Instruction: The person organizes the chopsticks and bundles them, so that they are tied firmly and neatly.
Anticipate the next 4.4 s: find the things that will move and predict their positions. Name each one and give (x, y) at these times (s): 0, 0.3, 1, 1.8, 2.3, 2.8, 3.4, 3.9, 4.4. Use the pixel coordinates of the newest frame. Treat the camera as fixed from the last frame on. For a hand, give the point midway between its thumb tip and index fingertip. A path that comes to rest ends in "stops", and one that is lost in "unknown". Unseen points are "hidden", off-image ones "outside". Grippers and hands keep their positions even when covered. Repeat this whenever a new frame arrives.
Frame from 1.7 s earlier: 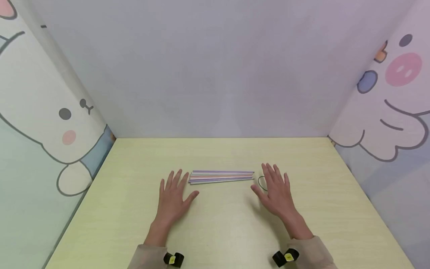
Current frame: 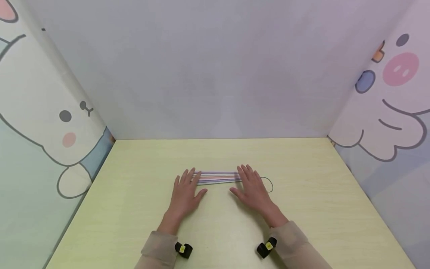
right hand: (235, 180) (233, 180) (229, 178) (228, 182) (227, 183) (226, 184) stops

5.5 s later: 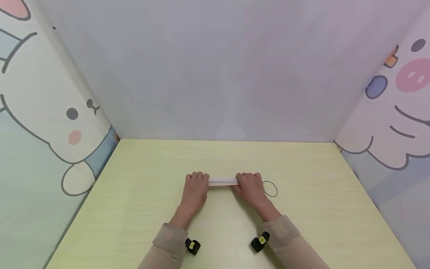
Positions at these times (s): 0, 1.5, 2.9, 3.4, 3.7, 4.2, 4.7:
bunch of pastel chopsticks: (222, 182) (216, 178) (209, 181) (209, 180) (209, 180) (210, 178) (210, 175)
blue elastic band: (270, 189) (270, 189) (270, 189) (269, 188) (266, 185) (253, 175) (242, 181)
left hand: (205, 183) (204, 173) (195, 176) (195, 175) (195, 175) (197, 174) (197, 171)
right hand: (235, 186) (244, 165) (263, 179) (268, 197) (270, 189) (259, 181) (247, 191)

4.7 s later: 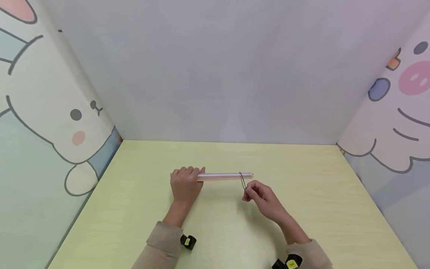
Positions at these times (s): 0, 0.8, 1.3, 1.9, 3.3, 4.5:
right hand: (248, 193) (232, 198) (243, 185) (251, 184) (248, 192) (245, 191)

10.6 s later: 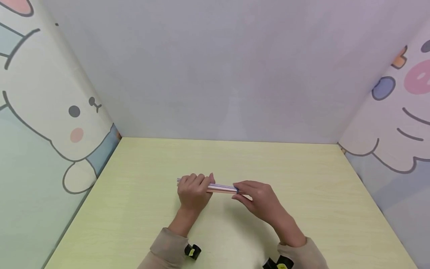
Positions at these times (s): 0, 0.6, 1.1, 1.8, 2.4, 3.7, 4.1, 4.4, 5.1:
blue elastic band: (238, 191) (236, 189) (233, 189) (232, 190) (230, 189) (224, 189) (223, 188) (223, 188) (215, 187)
right hand: (234, 194) (236, 193) (230, 192) (228, 194) (228, 194) (224, 192) (223, 193) (221, 193) (227, 190)

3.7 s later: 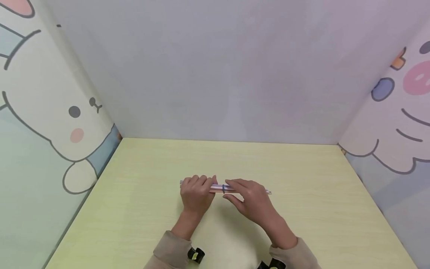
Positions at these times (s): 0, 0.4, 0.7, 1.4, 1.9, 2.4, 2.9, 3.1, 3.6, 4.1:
blue elastic band: (224, 189) (223, 189) (223, 189) (215, 187) (216, 184) (221, 184) (225, 185) (224, 183) stops
left hand: (211, 182) (211, 182) (212, 183) (205, 180) (206, 179) (205, 181) (205, 188) (202, 187) stops
right hand: (224, 193) (223, 193) (221, 194) (227, 190) (239, 189) (244, 188) (248, 188) stops

